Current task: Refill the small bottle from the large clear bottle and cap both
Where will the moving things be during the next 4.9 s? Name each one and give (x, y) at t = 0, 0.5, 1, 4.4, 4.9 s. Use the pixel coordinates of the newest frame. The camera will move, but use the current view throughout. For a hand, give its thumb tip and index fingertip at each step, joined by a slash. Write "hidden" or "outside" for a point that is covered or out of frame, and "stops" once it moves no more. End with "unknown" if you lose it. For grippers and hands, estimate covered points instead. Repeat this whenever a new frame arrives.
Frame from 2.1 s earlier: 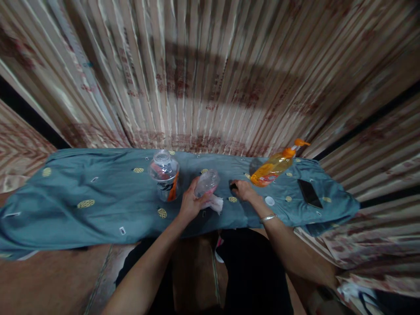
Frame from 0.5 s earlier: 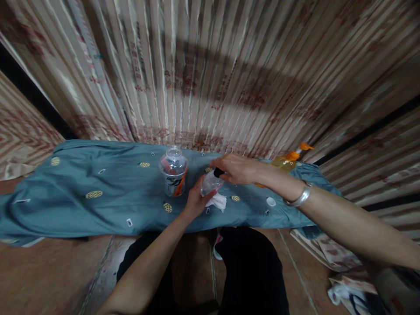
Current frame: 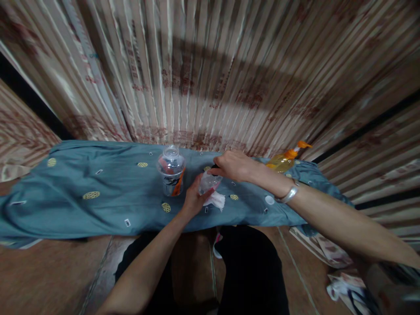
white tissue: (216, 200) (216, 200) (216, 201) (223, 171) (225, 173)
left hand: (213, 188)/(207, 174) (213, 188)/(206, 174) (213, 188)/(206, 174) (208, 181)/(209, 177) (215, 188)/(209, 177)
right hand: (212, 171)/(218, 168) (210, 173)/(216, 170) (222, 192)/(219, 185) (204, 191)/(212, 174) (226, 179)/(217, 171)

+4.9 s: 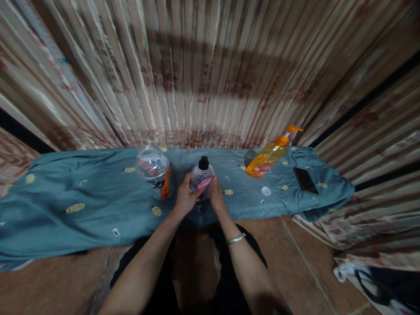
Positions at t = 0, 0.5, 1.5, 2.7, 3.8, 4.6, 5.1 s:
small clear bottle with pink label: (202, 179) (200, 176) (198, 180) (208, 187) (206, 187) (206, 189) (199, 187)
black bottle cap: (203, 163) (205, 161) (190, 158) (212, 170) (209, 170) (209, 176) (205, 168)
white tissue: (213, 169) (215, 170) (203, 210) hidden (220, 182) (214, 179) (204, 175)
left hand: (205, 186)/(198, 176) (207, 184)/(201, 175) (203, 184)/(192, 175) (206, 193)/(198, 177) (201, 193)/(195, 182) (214, 204)/(201, 178) (205, 199)/(199, 180)
right hand: (215, 176)/(207, 168) (205, 185)/(214, 166) (210, 187)/(203, 191) unknown

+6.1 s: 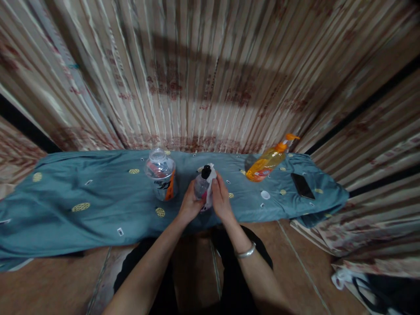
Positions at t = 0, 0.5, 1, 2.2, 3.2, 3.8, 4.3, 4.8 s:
small clear bottle with pink label: (202, 186) (202, 187) hidden (191, 189) (242, 191) (265, 180) (269, 180) (268, 182)
black bottle cap: (206, 171) (201, 170) hidden (193, 174) (252, 174) (280, 165) (284, 165) (283, 166)
white tissue: (211, 182) (212, 191) (204, 214) (204, 196) stops
right hand: (214, 179)/(208, 172) (215, 172)/(204, 183) (201, 189)/(194, 195) (193, 211)/(196, 183) (231, 199)/(243, 189) (252, 185)/(265, 182) (255, 185)/(269, 183) (255, 191)/(265, 187)

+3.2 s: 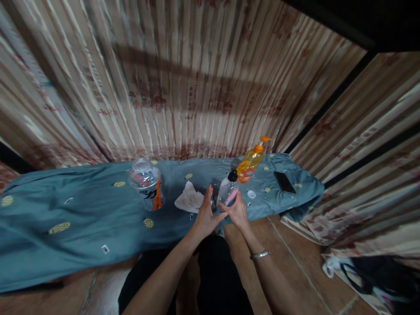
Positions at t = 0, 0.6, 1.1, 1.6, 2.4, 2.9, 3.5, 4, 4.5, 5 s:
small clear bottle with pink label: (227, 192) (249, 180) (252, 180) stops
black bottle cap: (233, 176) (259, 165) stops
large clear bottle with orange label: (148, 186) (148, 186) (148, 186) (148, 186) (148, 186) (148, 186) (150, 184) (154, 188) (150, 188) (167, 194)
white bottle cap: (251, 194) (251, 194) (251, 194) (251, 194) (251, 194) (251, 199) (247, 201) (247, 199) (245, 200) (222, 199)
left hand: (225, 214)/(211, 185) (222, 211)/(211, 185) (217, 211)/(206, 186) (210, 218)/(199, 191) (171, 226)/(159, 208) (161, 200)/(127, 193) (163, 198)/(148, 188) (156, 205)/(142, 188) (153, 206)/(138, 190) (160, 209)/(152, 191)
right hand: (219, 202)/(230, 191) (238, 187)/(251, 183) (242, 186)/(254, 183) (242, 192)/(251, 187) (246, 196)/(252, 192) (246, 199)/(250, 195) (242, 199)/(244, 197) (242, 200)/(246, 194) (242, 202)/(242, 196) (220, 199)/(220, 198)

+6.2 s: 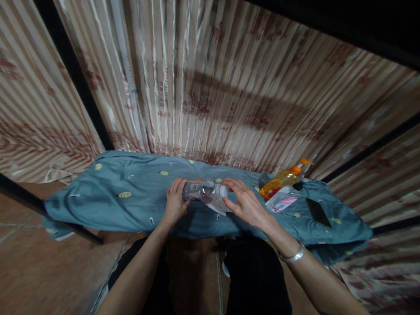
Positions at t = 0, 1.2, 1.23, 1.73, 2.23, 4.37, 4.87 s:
large clear bottle with orange label: (200, 192) (200, 187) (201, 187) (199, 188) (198, 188) (186, 182) (187, 184)
white bottle cap: (223, 191) (218, 184) (219, 183) (216, 184) (214, 178) (188, 163) (191, 162)
white tissue: (219, 206) (219, 206) (219, 206) (219, 206) (219, 206) (219, 281) (247, 237)
left hand: (186, 199)/(187, 180) (189, 198)/(187, 180) (189, 199)/(187, 181) (187, 199)/(185, 181) (192, 201)/(187, 183) (189, 197)/(177, 183) (183, 206)/(165, 187)
right hand: (224, 197)/(217, 187) (215, 190)/(216, 177) (215, 190)/(215, 177) (215, 190)/(214, 178) (209, 180)/(219, 181) (223, 279)/(215, 274) (250, 238)/(243, 230)

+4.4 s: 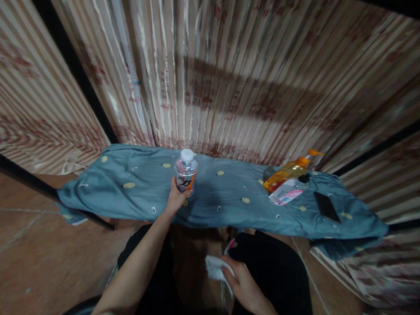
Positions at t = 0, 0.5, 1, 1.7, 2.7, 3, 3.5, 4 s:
white tissue: (218, 268) (246, 227) (205, 195) (246, 221) (216, 199) stops
left hand: (191, 189)/(178, 176) (183, 197)/(167, 179) (210, 271)/(214, 249) (214, 273)/(218, 252) (233, 280)/(236, 283) (234, 266)/(233, 279) (229, 268)/(234, 269) (228, 267)/(233, 264)
right hand: (221, 266)/(214, 261) (249, 229)/(244, 222) (209, 208)/(203, 196) (245, 219)/(240, 219) (225, 280)/(216, 282) (290, 241)/(285, 231) (318, 211)/(336, 216) unknown

